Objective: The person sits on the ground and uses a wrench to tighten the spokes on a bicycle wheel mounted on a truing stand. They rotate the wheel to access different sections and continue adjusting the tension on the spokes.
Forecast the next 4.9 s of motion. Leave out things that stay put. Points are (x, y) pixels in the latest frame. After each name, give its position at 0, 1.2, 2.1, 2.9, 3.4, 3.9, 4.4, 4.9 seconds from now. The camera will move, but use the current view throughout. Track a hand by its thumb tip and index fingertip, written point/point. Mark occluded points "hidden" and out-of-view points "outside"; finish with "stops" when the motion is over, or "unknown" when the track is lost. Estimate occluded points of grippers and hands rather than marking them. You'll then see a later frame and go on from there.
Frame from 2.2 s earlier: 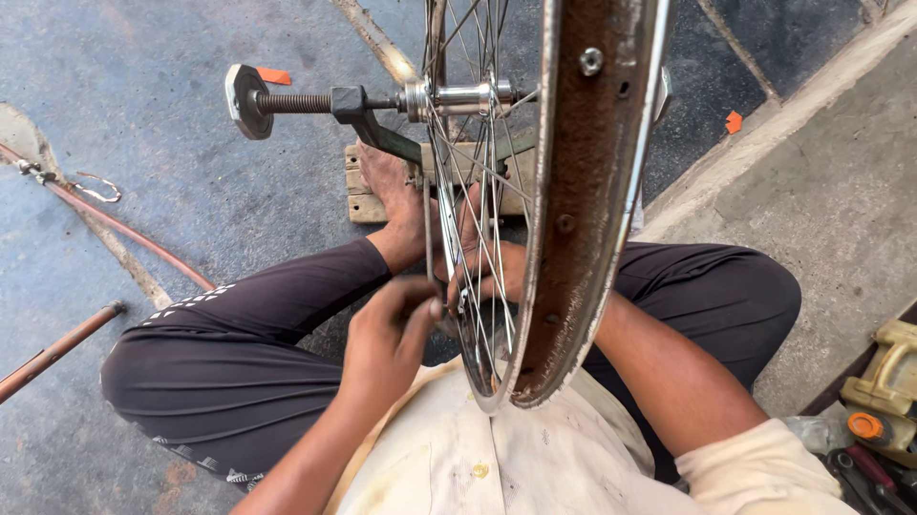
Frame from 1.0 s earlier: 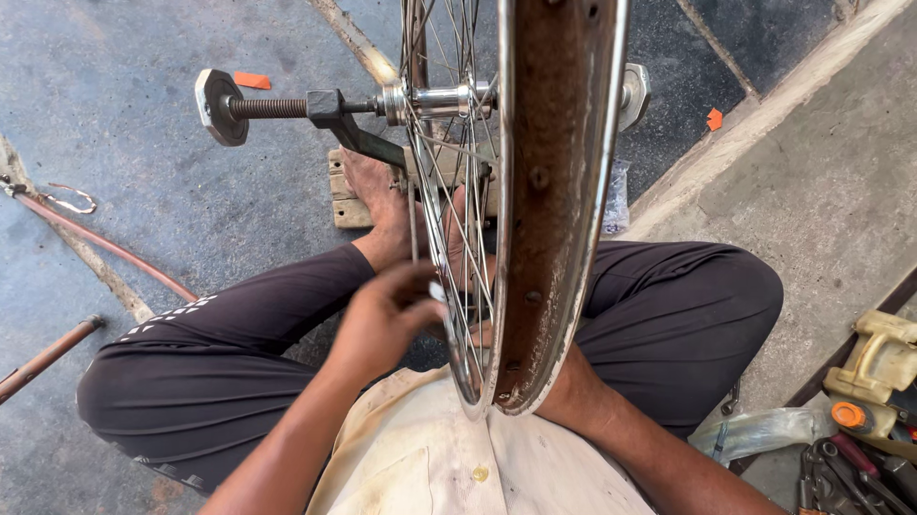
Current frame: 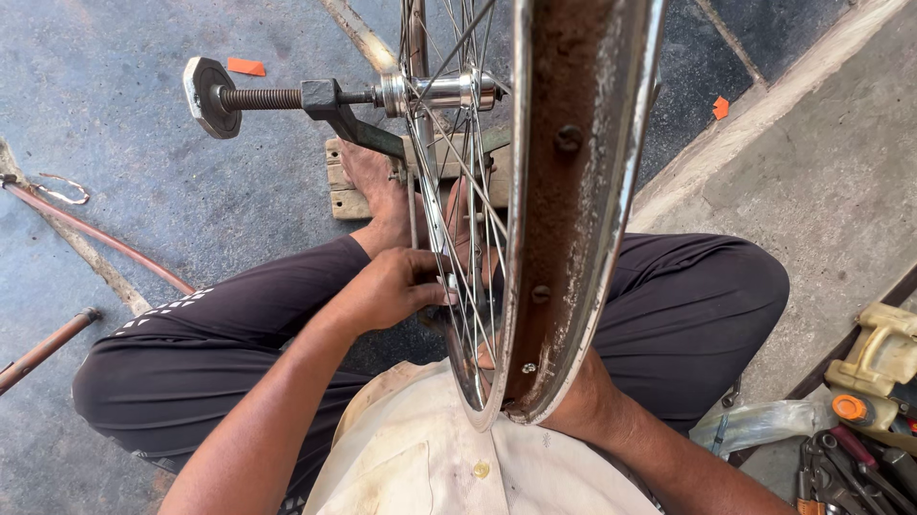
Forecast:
rusty spoked bicycle wheel: (519, 172) (518, 172) (528, 175) (526, 173) (505, 171) (489, 171) (513, 175) (517, 175)
small metal spoke wrench: (450, 286) (422, 279) (436, 268) (435, 276) (440, 282) (445, 289) (442, 285) (443, 278)
left hand: (450, 300)/(448, 287) (428, 293)/(421, 263) (435, 284)/(433, 257) (437, 286)/(449, 275) (434, 328)/(431, 281) (447, 392)/(446, 350) (450, 388)/(443, 364) (449, 381)/(441, 359)
right hand: (488, 398)/(486, 355) (482, 394)/(472, 359) (485, 398)/(476, 360) (495, 390)/(490, 347) (455, 282)/(444, 266) (456, 288)/(437, 273) (445, 298)/(415, 271) (420, 308)/(432, 272)

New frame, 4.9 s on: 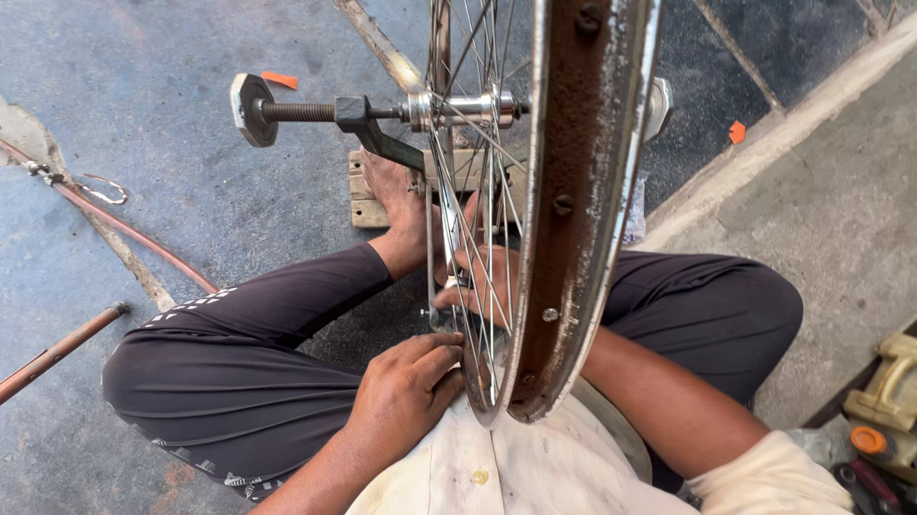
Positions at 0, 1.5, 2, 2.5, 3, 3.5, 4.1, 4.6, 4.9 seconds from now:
rusty spoked bicycle wheel: (533, 183) (531, 184) (522, 181) (508, 178) (464, 96) (460, 100) (512, 113) (525, 116) (528, 116)
small metal spoke wrench: (458, 282) (464, 295) (469, 307) hidden hidden hidden hidden hidden hidden
left hand: (463, 381)/(456, 359) (458, 374)/(454, 350) (465, 382)/(461, 352) (450, 303)/(448, 294) (488, 320)/(500, 302) (479, 330)/(491, 304) (482, 310)/(484, 260) (487, 312)/(495, 306) (476, 322)/(480, 306)
right hand: (436, 311)/(448, 276) (441, 304)/(454, 273) (471, 325)/(454, 304) (457, 323)/(458, 303) (512, 360)/(505, 358) (524, 355)/(514, 351) (511, 351)/(500, 345) stops

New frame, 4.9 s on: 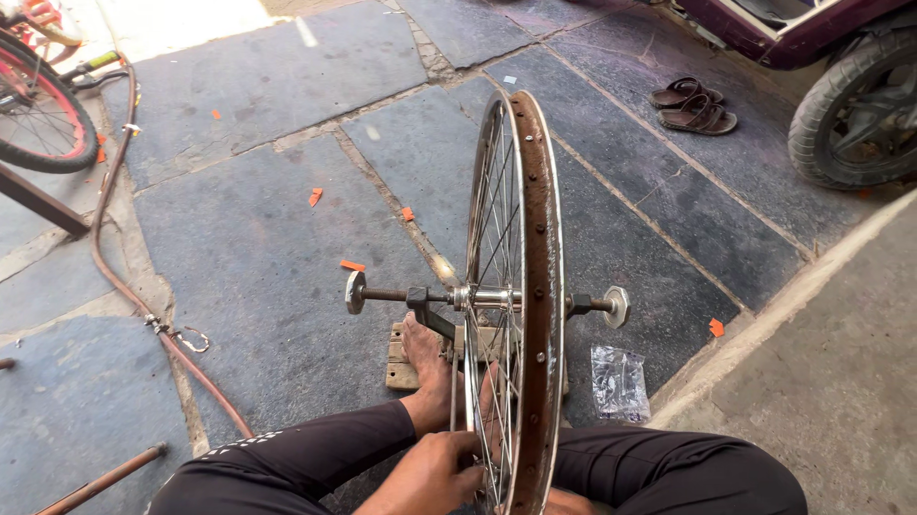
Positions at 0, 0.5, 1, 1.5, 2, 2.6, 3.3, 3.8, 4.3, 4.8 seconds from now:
rusty spoked bicycle wheel: (516, 300) (513, 301) (516, 299) (517, 303) (470, 312) (447, 300) (452, 314) (498, 332) (515, 337) (508, 336)
small metal spoke wrench: hidden hidden hidden hidden outside (467, 477) hidden hidden hidden hidden
left hand: (477, 474)/(481, 459) (475, 475)/(492, 466) (490, 472)/(491, 456) (488, 465)/(480, 445) (470, 478)/(475, 457) (474, 472)/(483, 453) outside outside/(477, 476) (519, 370)/(497, 293) (512, 330)/(474, 284)
right hand: (517, 513)/(504, 503) (520, 507)/(504, 495) outside/(512, 505) outside/(505, 508) outside/(494, 500) (477, 486)/(459, 455) (465, 482)/(474, 473) (505, 471)/(500, 430) (542, 303)/(524, 265) (534, 256)/(504, 235)

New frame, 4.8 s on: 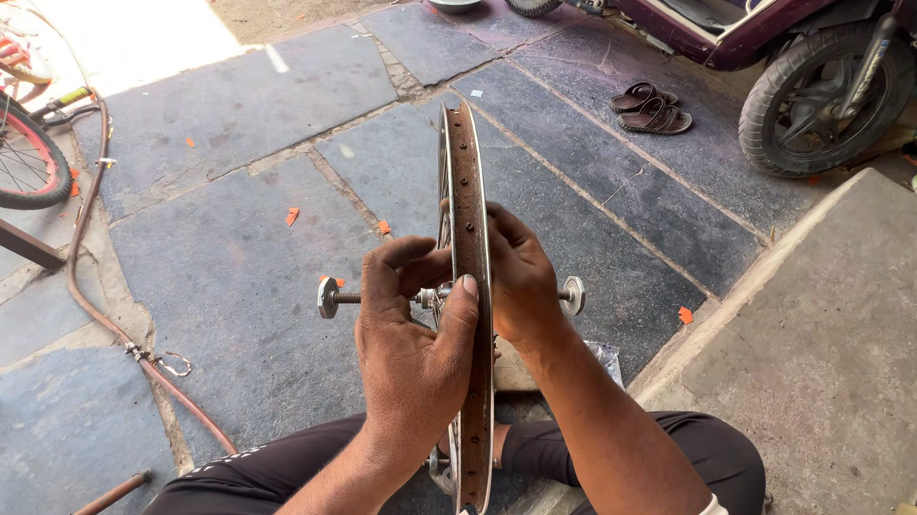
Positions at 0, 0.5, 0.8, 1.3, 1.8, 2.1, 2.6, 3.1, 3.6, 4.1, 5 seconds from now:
rusty spoked bicycle wheel: (466, 298) (462, 296) (463, 294) (467, 293) (469, 293) (459, 289) (452, 283) (456, 265) (455, 258) stops
left hand: (463, 286)/(429, 250) (463, 294)/(416, 218) (463, 291)/(433, 234) (466, 297)/(437, 226) (470, 302)/(435, 221) (458, 302)/(438, 226) (456, 289)/(446, 230) (443, 299)/(451, 239) (444, 299)/(446, 252) (444, 298)/(446, 256) (439, 293)/(448, 247)
right hand: (485, 228)/(459, 213) (474, 222)/(443, 222) (487, 258)/(473, 229) (503, 236)/(476, 228) (494, 234)/(472, 227) (477, 257)/(459, 235) (466, 249)/(443, 242) (473, 276)/(467, 258) (477, 275)/(453, 235) (483, 250)/(453, 260) (479, 265)/(442, 251)

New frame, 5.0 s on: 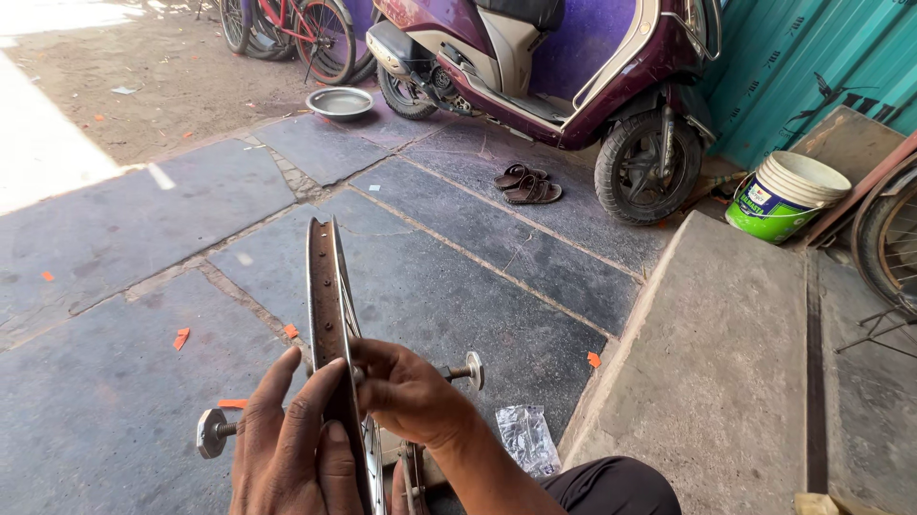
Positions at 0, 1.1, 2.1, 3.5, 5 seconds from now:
rusty spoked bicycle wheel: (338, 375) (335, 378) (333, 387) (336, 404) (336, 408)
left hand: (325, 417)/(330, 366) (327, 402)/(329, 384) (326, 407)/(330, 385) (331, 409)/(332, 380) (336, 406)/(331, 396)

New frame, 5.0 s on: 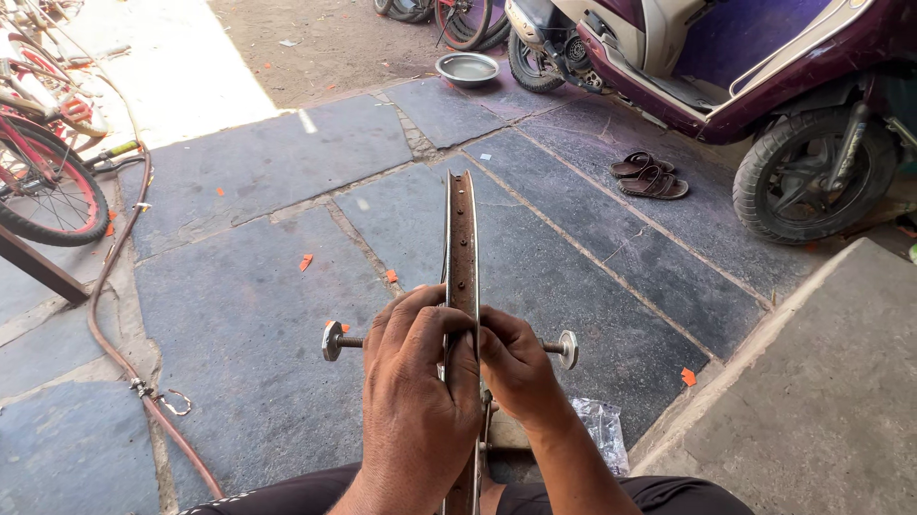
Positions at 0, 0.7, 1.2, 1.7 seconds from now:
rusty spoked bicycle wheel: (460, 340) (463, 322) hidden hidden
right hand: (480, 330)/(450, 322) (472, 322)/(468, 316) (623, 355)/(616, 337) (577, 344)/(579, 313)

